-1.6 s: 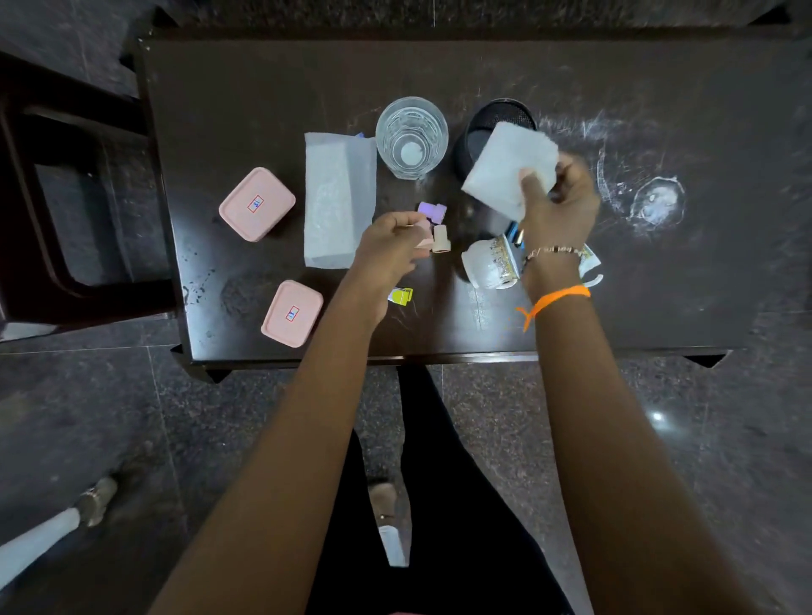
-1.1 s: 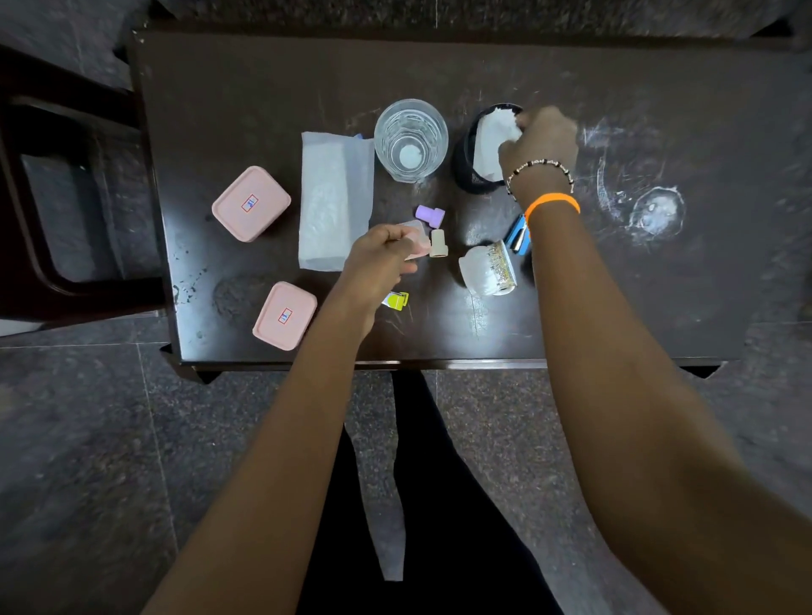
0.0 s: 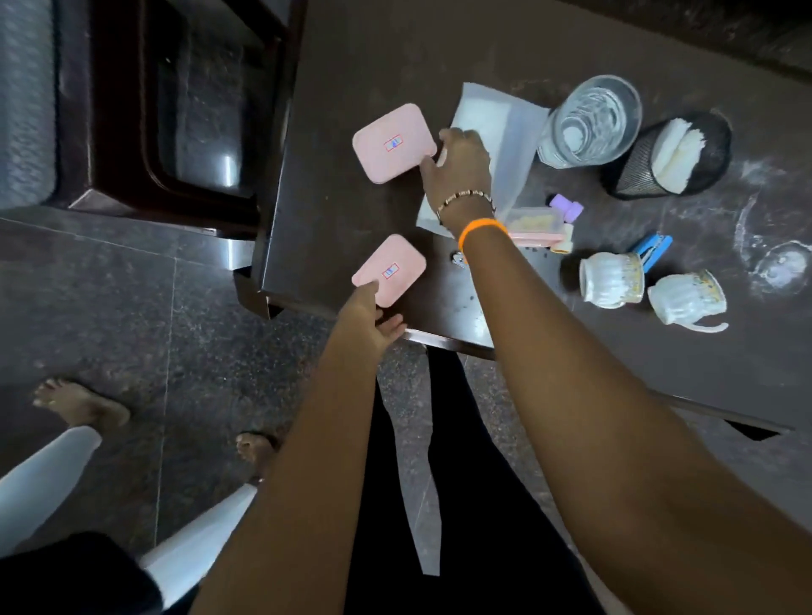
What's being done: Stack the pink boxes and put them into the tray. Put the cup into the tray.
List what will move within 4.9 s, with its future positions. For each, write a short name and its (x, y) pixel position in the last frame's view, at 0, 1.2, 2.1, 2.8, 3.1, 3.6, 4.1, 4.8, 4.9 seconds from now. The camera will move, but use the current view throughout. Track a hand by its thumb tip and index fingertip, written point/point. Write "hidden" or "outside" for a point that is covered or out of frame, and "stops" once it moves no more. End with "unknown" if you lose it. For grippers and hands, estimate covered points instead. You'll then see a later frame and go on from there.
pink lidded box: (393, 143) outside outside outside stops
pink lidded box: (390, 270) outside hidden hidden hidden hidden hidden hidden hidden
pink lidded box: (534, 228) (534, 228) (534, 228) (534, 228) (534, 228) (552, 238) (564, 258) (189, 187) (86, 168)
white cup with gold trim: (612, 279) (612, 279) (612, 279) (612, 279) (612, 279) (632, 273) (615, 280) (274, 138) (160, 102)
left hand: (380, 284)/(381, 294) outside outside (361, 257)/(374, 254) (496, 281)/(505, 264) (543, 231)/(552, 202) (553, 252)/(555, 221) (136, 180)/(134, 171) (17, 153)/(35, 152)
right hand: (428, 151)/(439, 132) outside outside (431, 240)/(416, 236) (591, 297)/(580, 285) (629, 282)/(658, 286) (608, 279)/(617, 290) (306, 160)/(322, 152) (211, 132)/(223, 118)

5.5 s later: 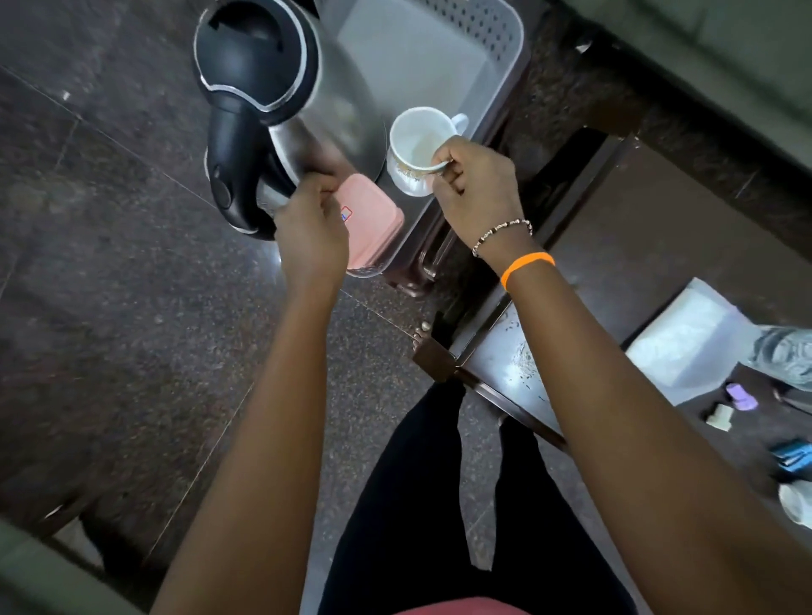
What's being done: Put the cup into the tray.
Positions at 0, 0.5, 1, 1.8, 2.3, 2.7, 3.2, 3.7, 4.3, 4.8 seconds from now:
pink lidded box: (365, 221) (371, 222) (346, 220) stops
white cup with gold trim: (420, 150) (405, 164) (418, 162) stops
white cup with gold trim: (798, 502) (798, 502) (798, 502) (798, 502) (801, 495) (777, 496) (760, 436) (575, 250) (455, 60) (447, 68)
small cream stamp: (721, 416) (721, 416) (721, 416) (721, 416) (721, 416) (719, 413) (717, 409) (497, 263) (410, 143) hidden
left hand: (325, 204)/(333, 183) (348, 205)/(340, 205) (481, 267)/(492, 259) (799, 466)/(797, 470) (734, 441)/(756, 417) (715, 426)/(732, 413) (733, 418)/(727, 412) (497, 258)/(508, 249) (430, 142)/(422, 134) (399, 85)/(400, 63)
right hand: (437, 180)/(437, 169) (424, 189)/(417, 174) (529, 257)/(510, 250) outside outside (787, 514)/(790, 518) (772, 468)/(785, 467) (582, 292)/(599, 279) (462, 85)/(467, 72) (477, 97)/(459, 90)

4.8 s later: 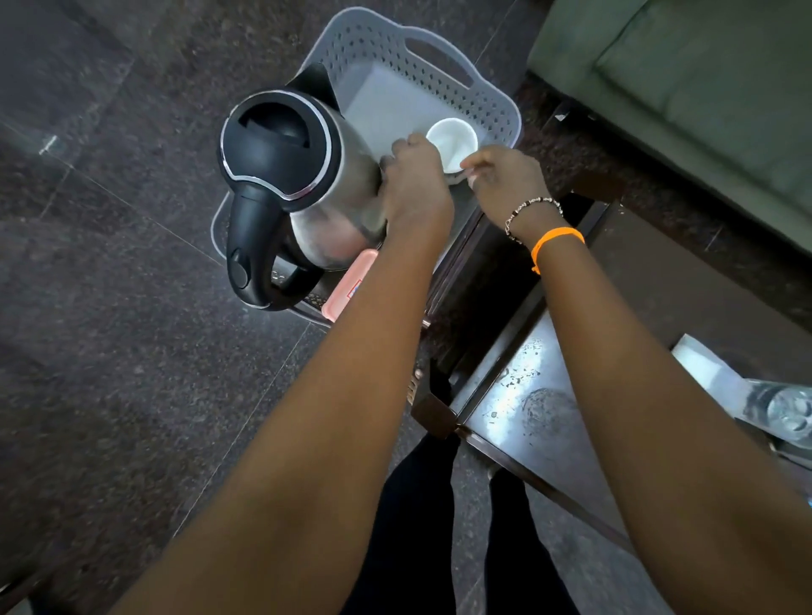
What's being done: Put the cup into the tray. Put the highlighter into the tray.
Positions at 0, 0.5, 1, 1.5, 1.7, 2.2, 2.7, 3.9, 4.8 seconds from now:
small purple stamp: (735, 450) (735, 450) (735, 450) (735, 450) (728, 445) (717, 487) (620, 378) (481, 139) (479, 136)
yellow-capped highlighters: (660, 486) (660, 486) (660, 486) (660, 486) (663, 493) (663, 487) (557, 371) (390, 107) (390, 117)
left hand: (408, 164)/(408, 144) (434, 181)/(429, 171) (610, 386)/(606, 392) (679, 495)/(703, 482) (668, 485)/(676, 473) (664, 494)/(664, 482) (569, 405)/(568, 379) (406, 132)/(407, 118) (647, 406)/(660, 399)
right hand: (481, 175)/(462, 167) (511, 223)/(494, 218) (626, 397)/(612, 384) (757, 487)/(740, 453) (738, 480)/(723, 446) (723, 496)/(711, 477) (622, 404)/(615, 386) (500, 145)/(479, 136) (696, 410)/(683, 402)

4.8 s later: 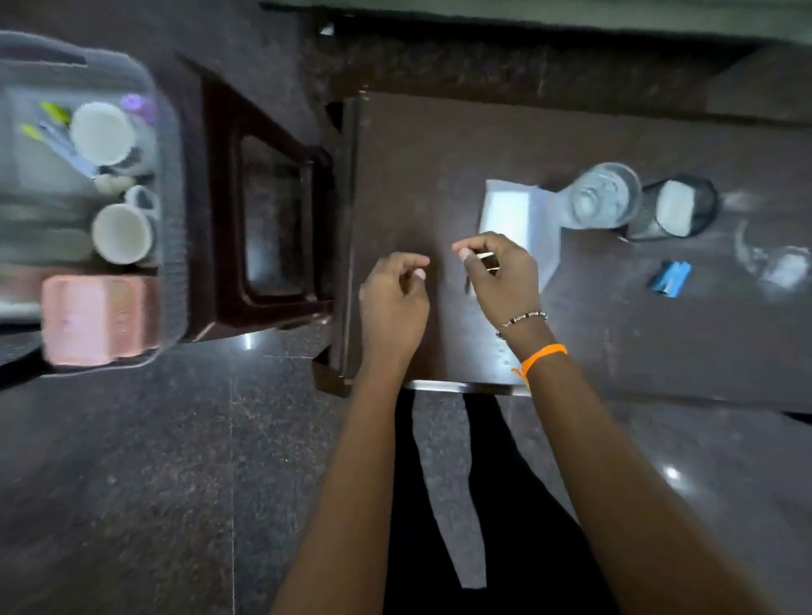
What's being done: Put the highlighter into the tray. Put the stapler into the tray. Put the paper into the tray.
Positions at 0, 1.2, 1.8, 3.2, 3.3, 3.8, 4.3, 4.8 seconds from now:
blue stapler: (671, 278) (622, 280) (518, 265) (40, 167) (66, 174) stops
plastic bag of paper tissues: (521, 226) (531, 239) (475, 269) (290, 333) (290, 333) (290, 333) (290, 333) (494, 283)
left hand: (415, 274)/(427, 261) (530, 300)/(541, 273) (456, 346)/(451, 312) (76, 243)/(66, 207) (68, 239)/(61, 202) (206, 235)/(209, 217) (419, 297)/(432, 292) (466, 281)/(436, 264)
right hand: (466, 252)/(454, 251) (617, 288)/(632, 275) (515, 280)/(528, 249) (37, 168)/(41, 167) (49, 155)/(42, 162) (270, 217)/(264, 219) (480, 282)/(511, 275) (495, 283)/(483, 256)

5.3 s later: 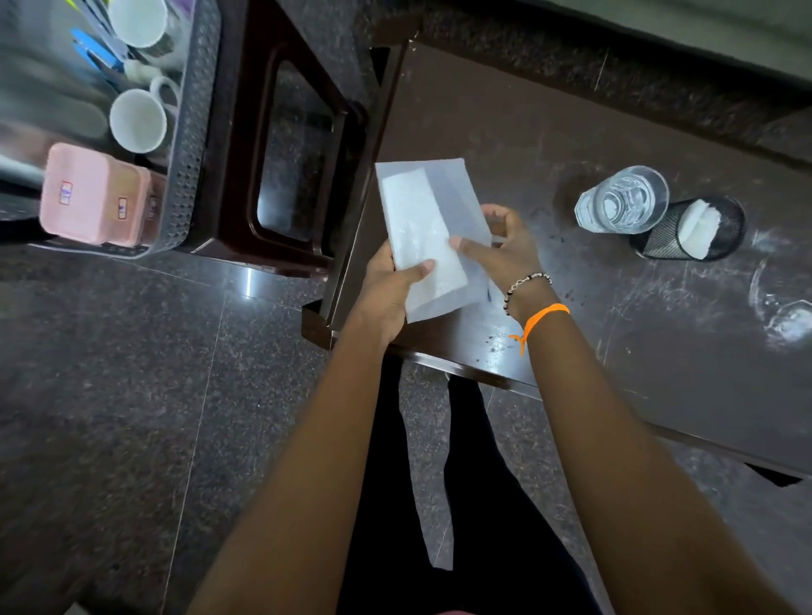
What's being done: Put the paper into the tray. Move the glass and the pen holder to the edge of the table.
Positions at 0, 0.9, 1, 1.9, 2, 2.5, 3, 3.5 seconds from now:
plastic bag of paper tissues: (433, 237) outside outside outside outside outside hidden hidden
left hand: (435, 265)/(425, 237) (73, 114)/(45, 74) (76, 106)/(60, 64) (106, 87)/(98, 35) (128, 89)/(124, 42) (432, 229)/(449, 194) (608, 246)/(598, 196) (628, 240)/(624, 164)
right hand: (451, 238)/(479, 211) outside outside outside (168, 17)/(146, 9) (496, 243)/(479, 234) (700, 265)/(723, 250) (667, 246)/(748, 206)

